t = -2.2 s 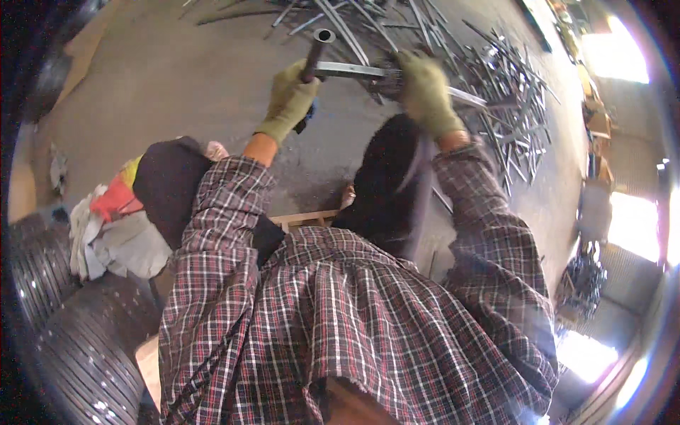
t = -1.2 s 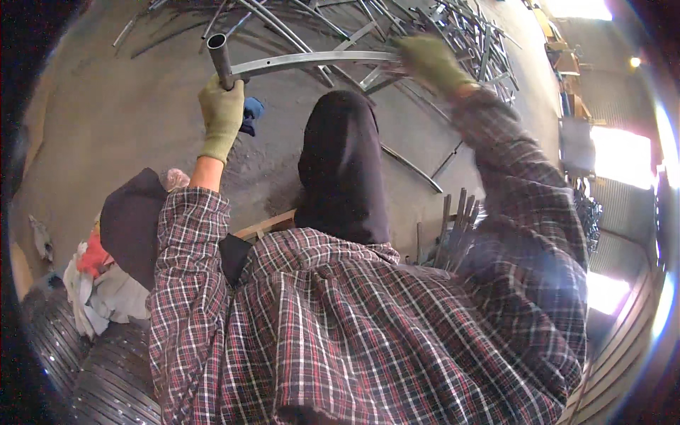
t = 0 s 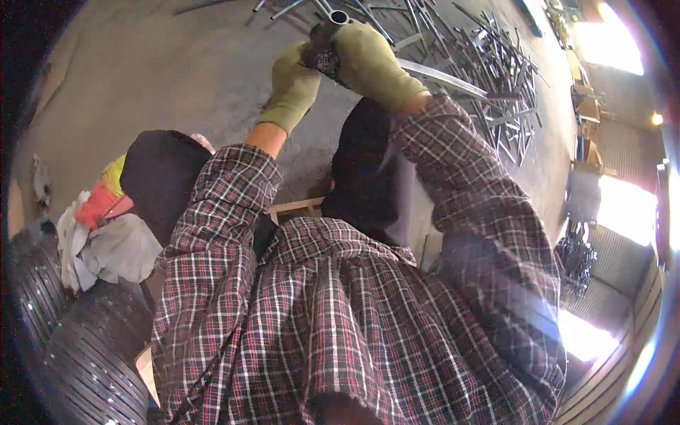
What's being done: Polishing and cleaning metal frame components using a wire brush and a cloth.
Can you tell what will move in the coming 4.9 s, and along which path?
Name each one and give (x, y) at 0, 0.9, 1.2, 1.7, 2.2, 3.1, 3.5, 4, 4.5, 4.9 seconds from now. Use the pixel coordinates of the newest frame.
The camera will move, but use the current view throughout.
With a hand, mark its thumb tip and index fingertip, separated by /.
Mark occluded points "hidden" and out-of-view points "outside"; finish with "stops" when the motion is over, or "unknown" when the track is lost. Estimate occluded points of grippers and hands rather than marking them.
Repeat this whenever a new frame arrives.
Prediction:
H-shaped metal tube frame: (409, 67) (413, 63) (413, 68) (415, 71) (430, 85) (436, 62) (442, 66) (436, 64) stops
steel wire scouring pad: (323, 58) (424, 73) (455, 88) (441, 88) (458, 100) (312, 30) (399, 54) (460, 93) (467, 87) (466, 104)
blue cloth: hidden hidden hidden hidden hidden hidden (340, 33) (343, 40) (292, 25) (301, 28)
left hand: (328, 53)/(330, 49) (319, 54)/(319, 48) (317, 57)/(315, 53) (333, 59)/(329, 54) (338, 64)/(335, 59) outside outside outside outside outside
right hand: (366, 57)/(362, 45) (422, 77)/(420, 65) (456, 81)/(452, 64) (441, 87)/(446, 65) (452, 99)/(455, 81) (322, 31)/(321, 21) (393, 66)/(403, 56) (457, 91)/(461, 90) (464, 95)/(467, 92) (455, 99)/(456, 87)

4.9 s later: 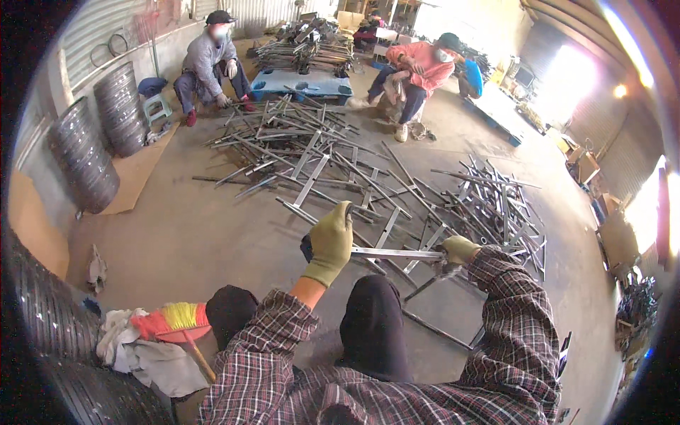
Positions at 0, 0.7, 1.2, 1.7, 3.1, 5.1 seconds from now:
H-shaped metal tube frame: (391, 253) (391, 244) (405, 256) (406, 262) (426, 251) (417, 230)
steel wire scouring pad: (446, 263) (413, 246) (402, 256) (436, 282) (409, 260) (373, 237)
blue cloth: (308, 248) (304, 238) (328, 258) (334, 251) (372, 264) (350, 250)
left hand: (347, 214)/(346, 205) (347, 201)/(344, 194) (343, 201)/(341, 195) (341, 203)/(339, 196) (364, 226)/(366, 214) (357, 203)/(359, 196)
right hand: (436, 264)/(436, 253) (405, 249)/(408, 236) (395, 280)/(391, 270) (452, 290)/(447, 277) (422, 254)/(419, 252) (353, 255)/(361, 241)

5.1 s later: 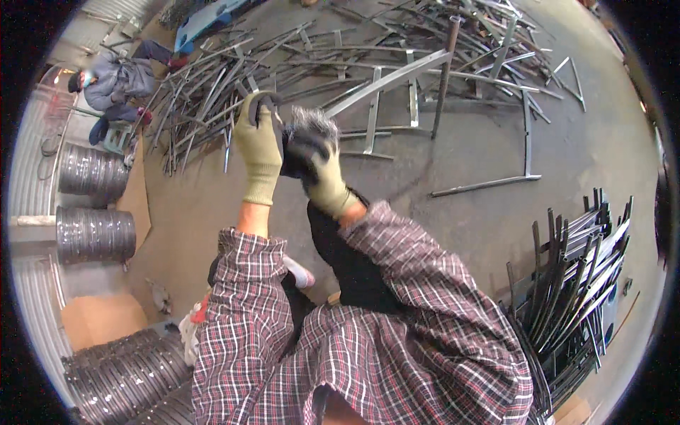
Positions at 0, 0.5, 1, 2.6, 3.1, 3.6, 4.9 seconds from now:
H-shaped metal tube frame: (370, 89) (369, 96) (372, 92) (343, 91) (348, 85) (343, 139) (367, 240)
steel wire scouring pad: (311, 127) (315, 155) (327, 147) (315, 136) (369, 85) (316, 174) (426, 199)
blue cloth: (289, 159) (293, 178) (300, 172) (286, 164) (315, 141) (273, 202) (315, 245)
left hand: (265, 105)/(264, 94) (275, 114)/(273, 103) (282, 104)/(281, 96) (272, 125)/(276, 115) (280, 133)/(282, 120) (249, 188)/(253, 174) (367, 310)/(367, 299)
right hand: (301, 159)/(294, 143) (307, 149)/(311, 143) (312, 146)/(322, 132) (315, 118)/(314, 116) (347, 78)/(342, 84) (310, 187)/(292, 172) (435, 219)/(429, 193)

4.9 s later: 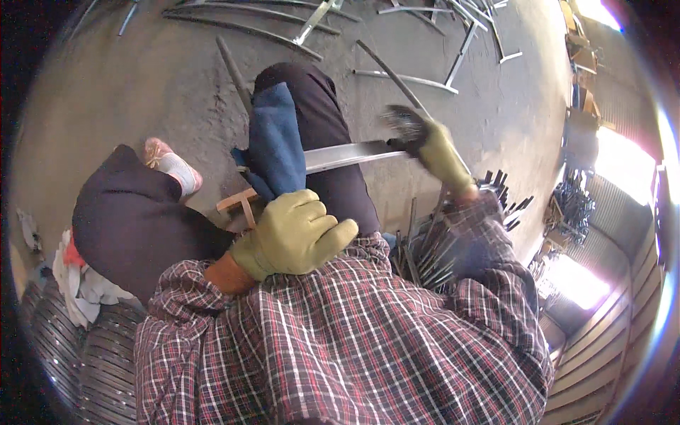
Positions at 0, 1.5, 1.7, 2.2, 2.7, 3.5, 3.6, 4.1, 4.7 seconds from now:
H-shaped metal tube frame: (356, 153) (371, 161) (372, 157) (386, 162) (392, 61) outside outside outside outside
steel wire scouring pad: (399, 123) (435, 142) (379, 121) (439, 155) (377, 176) hidden hidden hidden hidden
blue cloth: (274, 143) (290, 140) (282, 143) (299, 133) (242, 94) (168, 55) (183, 38) outside (244, 53)
left hand: (340, 239)/(353, 229) (343, 254)/(356, 240) (340, 249)/(349, 240) (346, 238)/(364, 231) (214, 24)/outside outside outside outside outside/(192, 12)
right hand: (403, 147)/(405, 119) (418, 145)/(418, 144) (378, 148)/(382, 122) (431, 160)/(434, 157) (389, 188)/(405, 181) (190, 40)/(180, 31) (224, 27)/(208, 16) (382, 13)/outside (248, 38)/(246, 30)

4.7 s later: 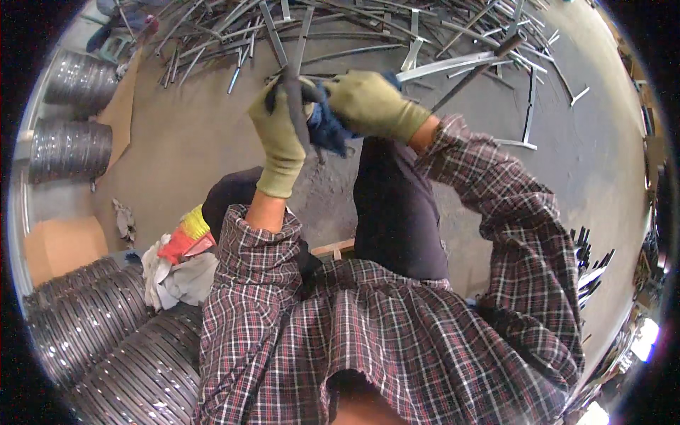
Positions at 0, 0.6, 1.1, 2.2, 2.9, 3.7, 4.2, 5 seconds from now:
H-shaped metal tube frame: (404, 75) (422, 70) (413, 82) (379, 70) (260, 102) (263, 100) (254, 109) (233, 98)
blue cloth: (338, 119) (367, 99) (458, 75) (460, 59) (368, 37) (299, 1) (265, 18) outside
left hand: (275, 78)/(299, 88) (308, 77)/(326, 77) (270, 88)/(295, 103) (218, 85)/(233, 90) (291, 97)/(272, 88) (293, 88)/(272, 87) (287, 92)/(270, 88) (260, 79)/(245, 82)
right hand: (339, 107)/(337, 101) (383, 84)/(380, 73) (461, 74)/(450, 57) (460, 41)/(464, 36) (347, 43)/(339, 4) (285, 5)/outside (263, 19)/outside outside

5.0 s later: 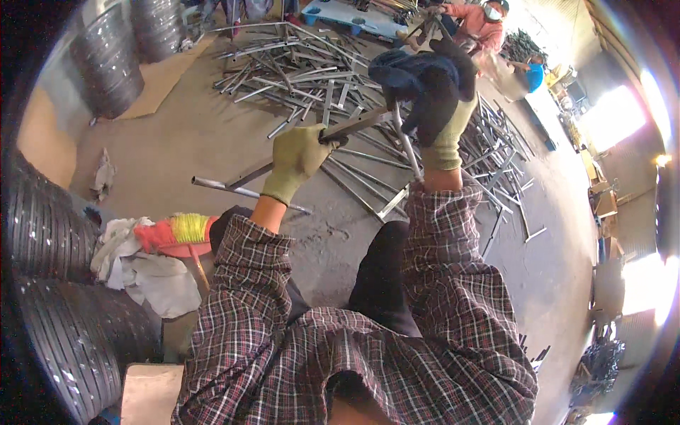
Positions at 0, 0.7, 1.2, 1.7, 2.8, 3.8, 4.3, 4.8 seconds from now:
H-shaped metal tube frame: (308, 143) (272, 150) (263, 156) (251, 168) (243, 154) (232, 168) (291, 148) (291, 80)
blue cloth: (416, 85) (358, 143) (365, 144) (313, 174) (344, 159) (356, 155) (418, 214) (422, 190)
left hand: (339, 144)/(322, 138) (303, 147)/(291, 140) (286, 158)/(277, 151) (269, 169)/(269, 156) (250, 155)/(243, 149) (234, 158)/(227, 148) (299, 151)/(289, 138) (296, 43)/(303, 40)
right hand: (428, 68)/(434, 55) (378, 143)/(381, 122) (370, 120)/(371, 111) (329, 174)/(326, 126) (343, 148)/(341, 133) (361, 141)/(362, 124) (420, 208)/(424, 201) (442, 185)/(424, 173)

